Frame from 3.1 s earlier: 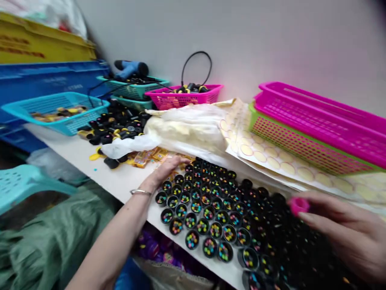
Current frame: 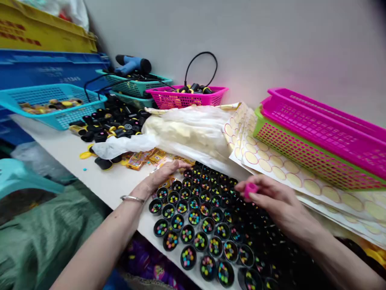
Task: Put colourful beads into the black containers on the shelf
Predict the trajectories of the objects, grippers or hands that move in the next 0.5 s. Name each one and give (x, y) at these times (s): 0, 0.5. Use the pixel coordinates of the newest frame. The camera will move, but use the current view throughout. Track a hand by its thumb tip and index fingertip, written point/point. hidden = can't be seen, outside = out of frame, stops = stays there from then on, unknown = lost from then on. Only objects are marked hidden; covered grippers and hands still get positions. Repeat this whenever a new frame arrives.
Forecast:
small pink scoop cup: (250, 190) (211, 160)
right hand: (249, 196)/(244, 189) (209, 166)/(209, 164)

